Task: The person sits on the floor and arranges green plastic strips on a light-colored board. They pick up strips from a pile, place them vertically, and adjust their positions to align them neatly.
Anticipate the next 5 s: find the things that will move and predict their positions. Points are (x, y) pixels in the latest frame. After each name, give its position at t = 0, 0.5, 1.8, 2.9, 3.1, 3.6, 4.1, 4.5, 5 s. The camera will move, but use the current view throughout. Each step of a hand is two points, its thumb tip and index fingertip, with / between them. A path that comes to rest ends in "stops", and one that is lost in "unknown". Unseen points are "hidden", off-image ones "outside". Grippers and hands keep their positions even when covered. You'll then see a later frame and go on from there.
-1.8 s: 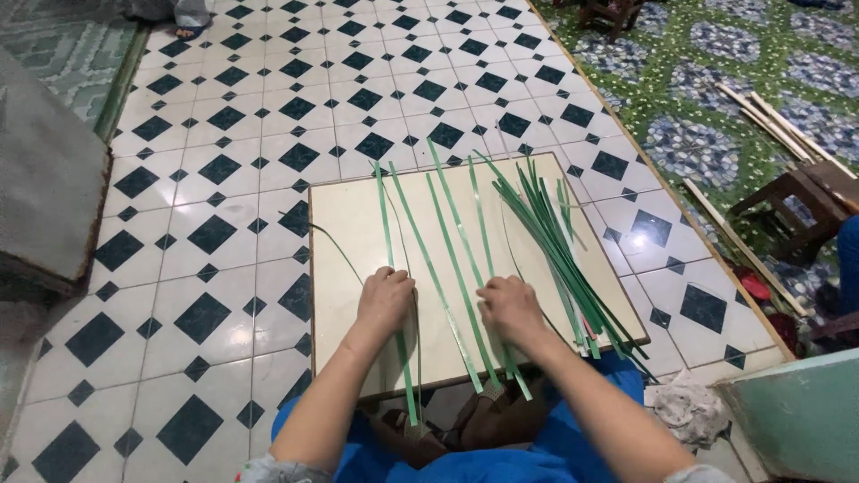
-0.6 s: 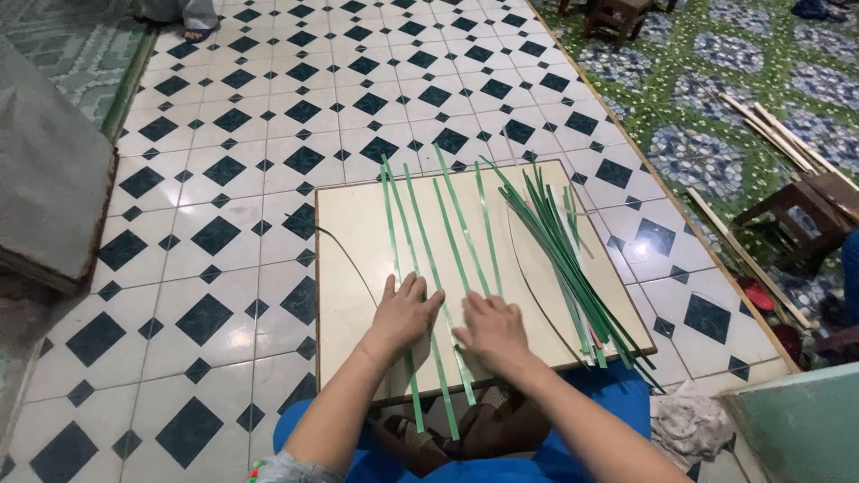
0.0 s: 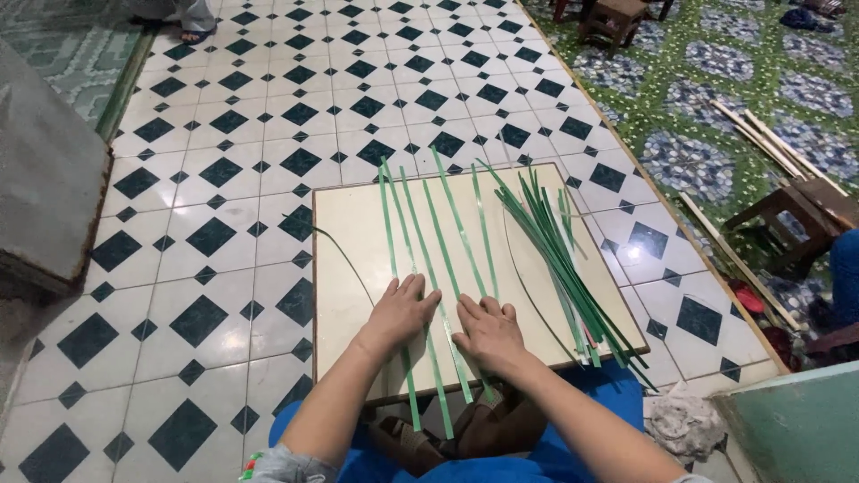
left hand: (434, 307)/(436, 303) (432, 314)/(439, 293) (477, 316)/(491, 302) (479, 329)/(486, 307) (482, 328)/(486, 302) (382, 308)/(373, 288) (373, 307)/(361, 298) (371, 307)/(372, 306) (374, 302)/(377, 302)
right hand: (454, 333)/(460, 306) (449, 334)/(459, 306) (500, 335)/(492, 320) (515, 311)/(511, 294) (523, 306)/(526, 292) (521, 310)/(520, 310) (518, 288)/(515, 293) stops

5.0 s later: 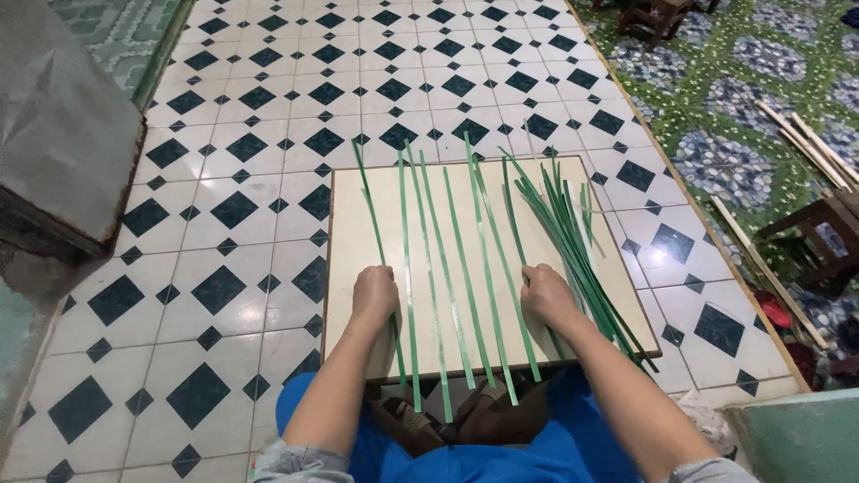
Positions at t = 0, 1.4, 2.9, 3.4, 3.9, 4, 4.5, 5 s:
bent green plastic strip: (383, 264) (378, 273) (290, 333) (301, 312) hidden hidden hidden hidden
left hand: (387, 285)/(390, 285) (376, 305)/(372, 292) (297, 349)/(296, 350) (307, 332)/(308, 328) (476, 318)/(473, 300) (459, 311)/(456, 293) (368, 306)/(362, 296) (354, 307)/(349, 297)
right hand: (530, 287)/(527, 288) (549, 274)/(551, 262) (386, 296)/(384, 282) (399, 290)/(388, 287) (535, 234)/(518, 228) (573, 240)/(571, 245) (568, 262)/(564, 285) (585, 256)/(580, 254)

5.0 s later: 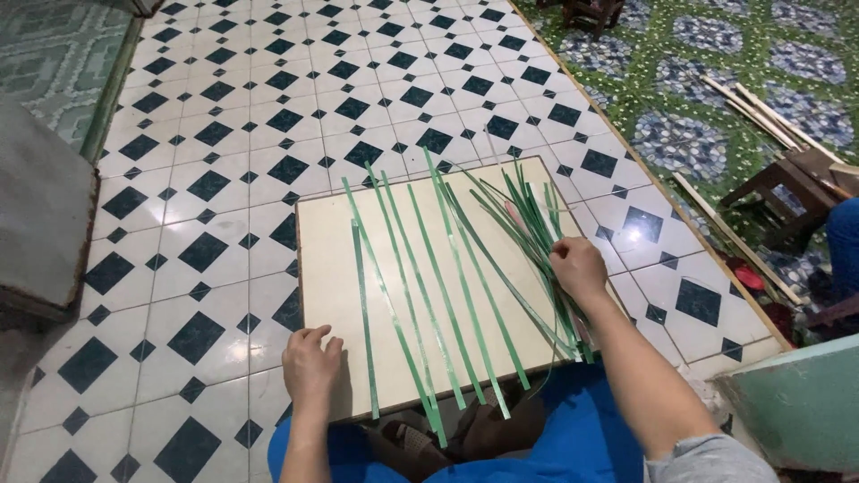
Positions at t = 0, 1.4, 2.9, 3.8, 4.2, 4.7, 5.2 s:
short green plastic strip: (365, 318) (365, 318) (330, 329) (324, 338) stops
short green plastic strip: hidden (521, 258) (339, 330) (356, 331) stops
left hand: (334, 340)/(328, 330) (359, 335)/(352, 328) (344, 340)/(343, 332) (421, 344)/(421, 340) (421, 346)/(421, 340) (418, 343)/(417, 336) (389, 339)/(384, 324)
right hand: (557, 255)/(552, 253) (523, 246)/(519, 252) (373, 313)/(374, 296) (504, 289)/(499, 269) (504, 285)/(497, 274) (503, 279)/(499, 272) (540, 263)/(550, 266)

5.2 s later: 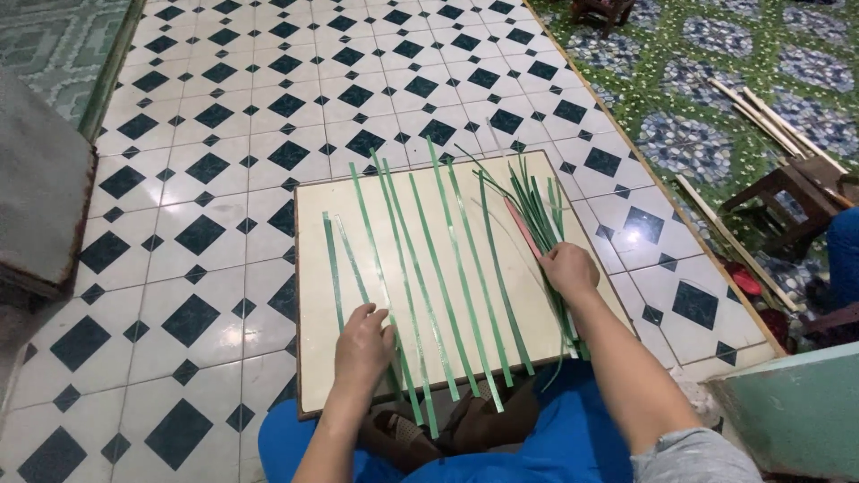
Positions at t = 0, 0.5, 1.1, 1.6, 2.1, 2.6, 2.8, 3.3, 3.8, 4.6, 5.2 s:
curved green plastic strip: (499, 275) (499, 275) (499, 275) (517, 283) (511, 253) (509, 265) (507, 268) (505, 275) stops
long dark green plastic strip: (548, 255) (574, 239) (519, 297) (524, 292) (512, 276) (409, 321) (371, 327) (347, 307) (410, 288) (482, 235) (483, 231)
left hand: (388, 328)/(383, 313) (394, 314)/(389, 304) (450, 323)/(451, 315) (486, 315)/(488, 307) (498, 281)/(509, 250) (394, 321)/(390, 321) (350, 334)/(350, 335) (332, 313)/(332, 312) (388, 293)/(388, 292) (508, 360)/(512, 319) (513, 353)/(517, 314)
right hand: (543, 258)/(552, 262) (574, 238)/(571, 246) (522, 302)/(526, 299) (523, 304)/(524, 301) (516, 291)/(510, 291) (512, 292)/(518, 280) (507, 292)/(509, 281) (507, 293)/(503, 285) (466, 279)/(462, 263) (506, 240)/(499, 234) (505, 238)/(498, 231)

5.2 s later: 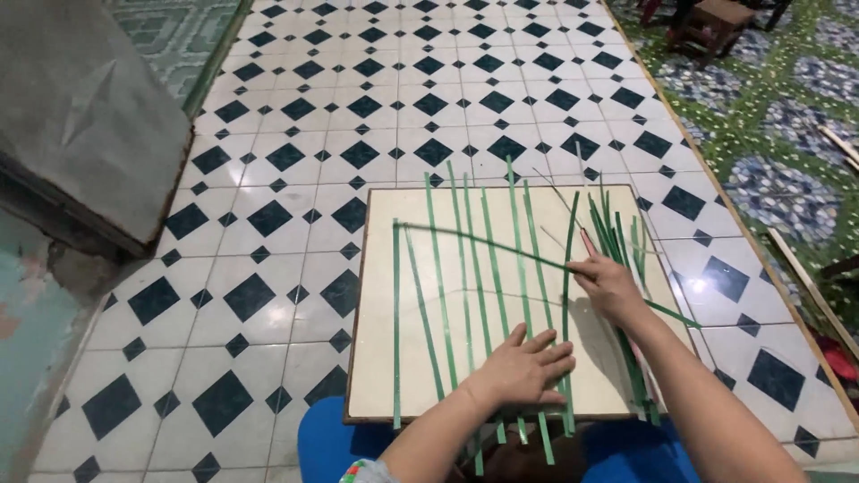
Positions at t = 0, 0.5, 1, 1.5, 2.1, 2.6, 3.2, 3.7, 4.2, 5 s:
long dark green plastic strip: (550, 263) (520, 291) (537, 263) (578, 282) (593, 318) (564, 256) (529, 272) (531, 277) (541, 288) (554, 283)
left hand: (570, 401)/(576, 359) (575, 391)/(578, 358) (387, 287)/(390, 284) (397, 325)/(395, 319) (440, 337)/(440, 329) (397, 321)/(397, 314) (467, 382)/(467, 372) (529, 460)/(555, 404) (528, 459)/(554, 403) (418, 357)/(417, 350)
right hand: (574, 274)/(567, 265) (554, 295)/(540, 292) (562, 275)/(553, 269) (582, 305)/(583, 302) (608, 343)/(602, 329) (587, 273)/(573, 258) (563, 284)/(547, 272) (563, 290)/(549, 278) (557, 299)/(546, 286) (580, 295)/(565, 284)

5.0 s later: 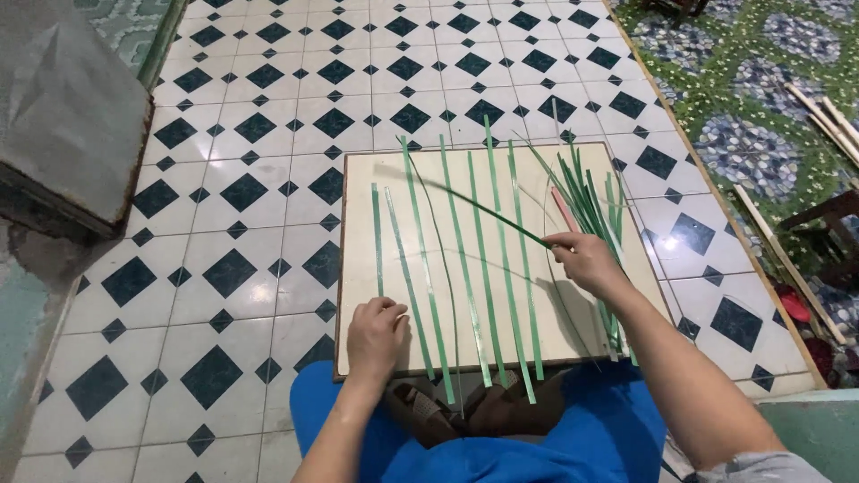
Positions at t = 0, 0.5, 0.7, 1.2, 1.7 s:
long dark green plastic strip: (534, 239) (486, 269) (490, 265) (515, 262) (527, 203)
left hand: (406, 318)/(404, 311) (449, 328)/(448, 325) (460, 325)/(459, 315) (513, 397)/(512, 338) (510, 397)/(514, 339)
right hand: (559, 248)/(545, 239) (501, 281)/(492, 275) (504, 273)/(494, 268) (531, 267)/(521, 266) (542, 214)/(534, 208)

